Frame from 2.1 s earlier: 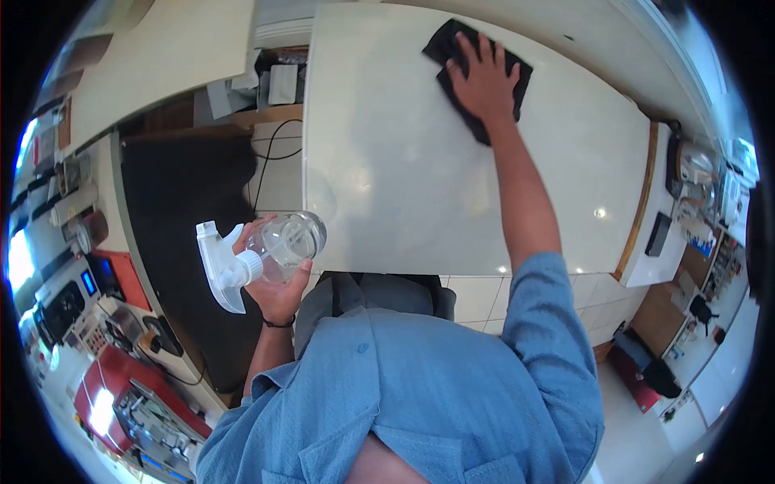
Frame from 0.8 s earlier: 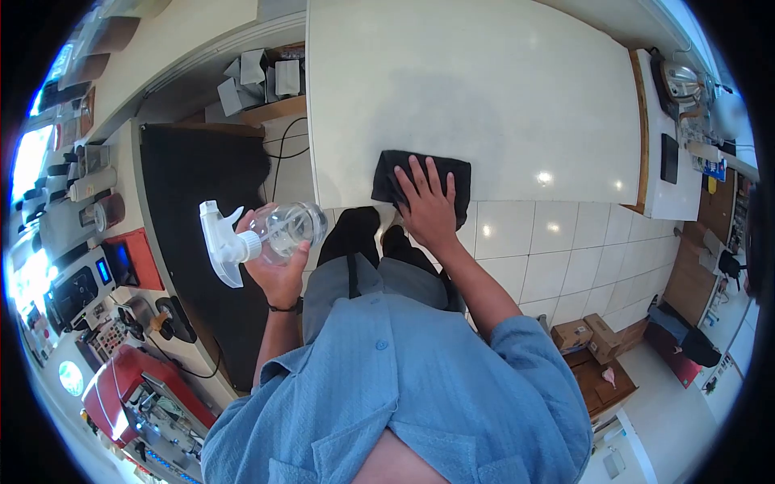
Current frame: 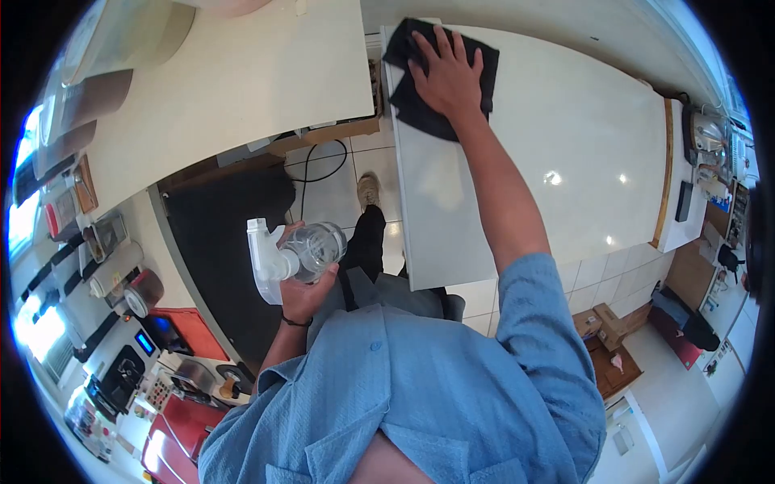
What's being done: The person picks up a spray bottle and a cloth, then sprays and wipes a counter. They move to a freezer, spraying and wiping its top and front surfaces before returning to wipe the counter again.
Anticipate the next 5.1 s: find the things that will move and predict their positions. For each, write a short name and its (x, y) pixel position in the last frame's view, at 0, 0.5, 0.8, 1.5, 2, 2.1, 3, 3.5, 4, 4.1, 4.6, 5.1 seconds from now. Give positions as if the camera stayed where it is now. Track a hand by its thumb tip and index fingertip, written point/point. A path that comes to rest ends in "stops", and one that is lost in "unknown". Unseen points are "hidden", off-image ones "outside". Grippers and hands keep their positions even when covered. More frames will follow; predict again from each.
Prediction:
clear spray bottle with white trigger: (299, 257) (279, 272) (306, 335) (352, 374) (441, 319) (474, 310) (580, 277) (412, 336) (341, 357) (351, 346) (526, 265) (601, 233)
black cleaning cloth: (441, 76) (422, 118) (427, 227) (446, 282) (545, 257) (567, 251) (632, 230) (542, 224) (435, 235) (447, 228) (594, 178) (647, 180)
left hand: (335, 267)/(290, 226) (315, 281)/(264, 245) (338, 338)/(291, 312) (377, 375)/(343, 357) (455, 327)/(448, 292) (483, 318)/(484, 282) (580, 289)/(583, 245) (442, 336)/(399, 307) (378, 351)/(316, 336) (389, 343)/(327, 326) (539, 273)/(522, 231) (598, 250)/(603, 203)
right hand: (414, 63)/(418, 34) (390, 106)/(393, 74) (399, 218)/(402, 191) (421, 287)/(433, 269) (537, 246)/(558, 231) (563, 240)/(582, 226) (636, 215)/(647, 210) (526, 211)/(546, 189) (404, 237)/(406, 207) (418, 229)/(423, 197) (585, 164)/(599, 144) (648, 164)/(657, 158)

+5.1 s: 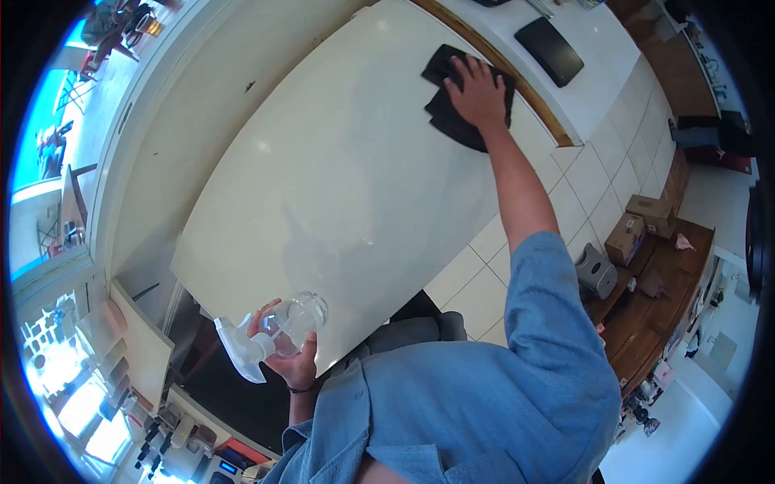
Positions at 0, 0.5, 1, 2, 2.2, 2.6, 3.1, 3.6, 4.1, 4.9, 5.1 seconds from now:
clear spray bottle with white trigger: (277, 332) (233, 377) (222, 408) (221, 386) (225, 367) (247, 342) (277, 335) (272, 358) (248, 402) (241, 405) (249, 385)
black cleaning cloth: (469, 97) (393, 120) (216, 269) (212, 193) (266, 118) (383, 28) (491, 112) (529, 170) (404, 275) (309, 331) (353, 273)
left hand: (312, 332)/(255, 311) (257, 375)/(216, 362) (233, 405)/(210, 400) (237, 380)/(208, 375) (247, 363)/(210, 357) (275, 340)/(226, 327) (311, 335)/(254, 313) (313, 368)/(256, 346) (272, 403)/(231, 388) (264, 402)/(223, 389) (277, 383)/(231, 368)
right hand: (447, 82)/(456, 57) (366, 108)/(374, 77) (207, 272)/(192, 253) (193, 199)/(184, 177) (240, 119)/(235, 94) (354, 17)/outside (471, 95)/(479, 69) (521, 162)/(535, 140) (385, 270)/(392, 243) (297, 344)/(278, 324) (333, 281)/(321, 253)

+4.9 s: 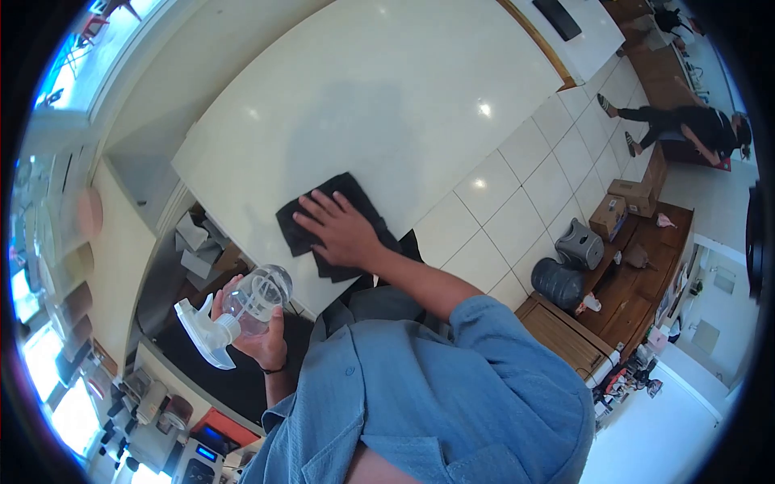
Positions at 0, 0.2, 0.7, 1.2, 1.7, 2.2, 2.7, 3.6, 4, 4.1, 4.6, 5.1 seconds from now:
clear spray bottle with white trigger: (242, 312) (265, 263) (376, 138) (308, 211) (270, 354) (275, 357) (330, 261) (368, 228) (316, 302) (301, 324) (264, 394) (283, 402)
black cleaning cloth: (335, 226) (397, 152) (513, 49) (471, 53) (265, 210) (248, 198) (379, 41) outside (286, 70) (252, 106) (211, 173) (291, 257)
left hand: (278, 305)/(219, 289) (307, 262)/(243, 238) (414, 155)/(348, 110) (352, 218)/(286, 185) (290, 358)/(259, 338) (290, 352)/(280, 359) (347, 259)/(336, 268) (389, 225)/(377, 225) (339, 300)/(326, 296) (320, 325)/(308, 322) (269, 389)/(265, 390) (285, 398)/(272, 392)
right hand: (317, 247)/(300, 215) (373, 161)/(368, 126) (497, 36)/(509, 22) (448, 44)/(460, 24) (247, 223)/(234, 191) (229, 214)/(213, 190) (354, 37)/(357, 14) outside (258, 78)/(255, 53) (227, 118)/(220, 92) (188, 185)/(176, 165) (283, 266)/(262, 241)

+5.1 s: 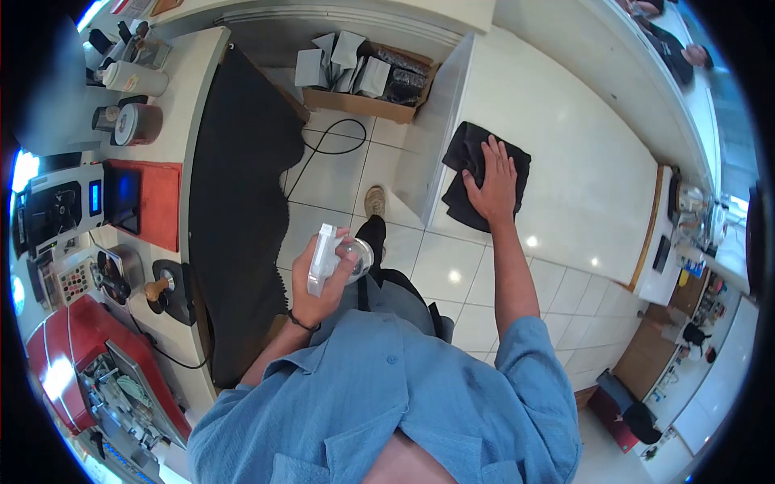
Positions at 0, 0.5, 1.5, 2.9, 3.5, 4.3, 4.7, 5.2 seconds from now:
clear spray bottle with white trigger: (339, 258) (321, 337) (383, 304) (407, 268) (426, 270) (429, 266) (469, 292) (443, 268)
black cleaning cloth: (484, 175) (484, 223) (409, 299) (423, 266) (426, 269) (432, 285) (433, 286) (434, 291)
left hand: (352, 257)/(343, 235) (339, 330)/(327, 317) (388, 302)/(391, 294) (411, 267)/(414, 261) (430, 269)/(431, 266) (434, 265)/(436, 261) (472, 293)/(475, 291) (449, 268)/(449, 265)
right hand: (466, 171)/(485, 141) (463, 223)/(483, 201) (419, 292)/(413, 294) (434, 265)/(429, 262) (437, 271)/(432, 266) (442, 289)/(438, 284) (443, 289)/(439, 284) (443, 295)/(440, 290)

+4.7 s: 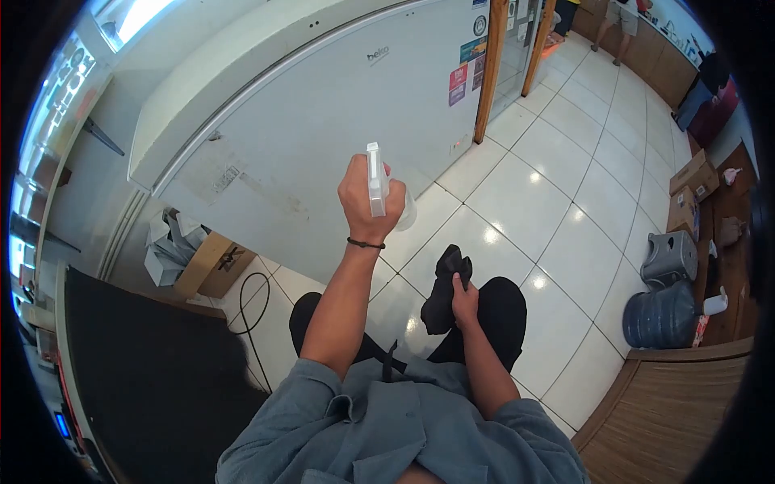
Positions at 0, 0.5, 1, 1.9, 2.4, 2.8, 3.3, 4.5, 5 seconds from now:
clear spray bottle with white trigger: (385, 191) (410, 256) (375, 291) (307, 350) (298, 349) (293, 353) (283, 350) (287, 337) (287, 347)
black cleaning cloth: (446, 289) (453, 291) (462, 174) (262, 112) (215, 157) (339, 92) (215, 187) (341, 143) (287, 213)
left hand: (389, 185)/(382, 176) (414, 247)/(408, 243) (380, 285)/(376, 278) (308, 343)/(301, 339) (296, 341)/(291, 336) (293, 346)/(287, 341) (284, 344)/(278, 337) (284, 332)/(275, 326) (286, 344)/(277, 338)
right hand: (456, 275)/(452, 279) (464, 278)/(460, 281) (498, 167)/(474, 150) (258, 132)/(274, 91) (219, 183)/(201, 152) (332, 84)/(349, 72) (214, 217)/(192, 199) (324, 161)/(335, 128) (272, 236)/(269, 209)

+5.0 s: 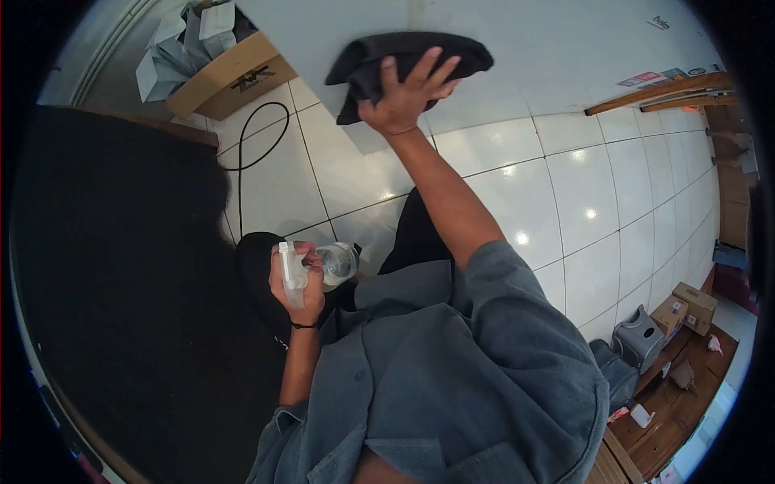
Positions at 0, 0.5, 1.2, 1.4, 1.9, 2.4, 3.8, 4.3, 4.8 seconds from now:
clear spray bottle with white trigger: (315, 269) (308, 284) (310, 289) (305, 291) (303, 299) (305, 297) (633, 226) (708, 224) (705, 221)
black cleaning cloth: (406, 71) (372, 125) (419, 119) (360, 139) (405, 135) (472, 81) (696, 262) (688, 243) (688, 237)
left hand: (314, 262)/(303, 249) (307, 283)/(296, 269) (310, 287)/(298, 276) (303, 289)/(291, 277) (300, 297)/(286, 285) (301, 294)/(287, 283) (638, 218)/(645, 203) (712, 214)/(717, 206) (709, 215)/(712, 208)
right hand: (357, 89)/(384, 51) (354, 137)/(344, 127) (427, 109)/(446, 113) (382, 129)/(383, 130) (425, 115)/(410, 105) (448, 56)/(502, 49) (713, 277)/(717, 264) (699, 253)/(702, 238) (699, 246)/(703, 231)

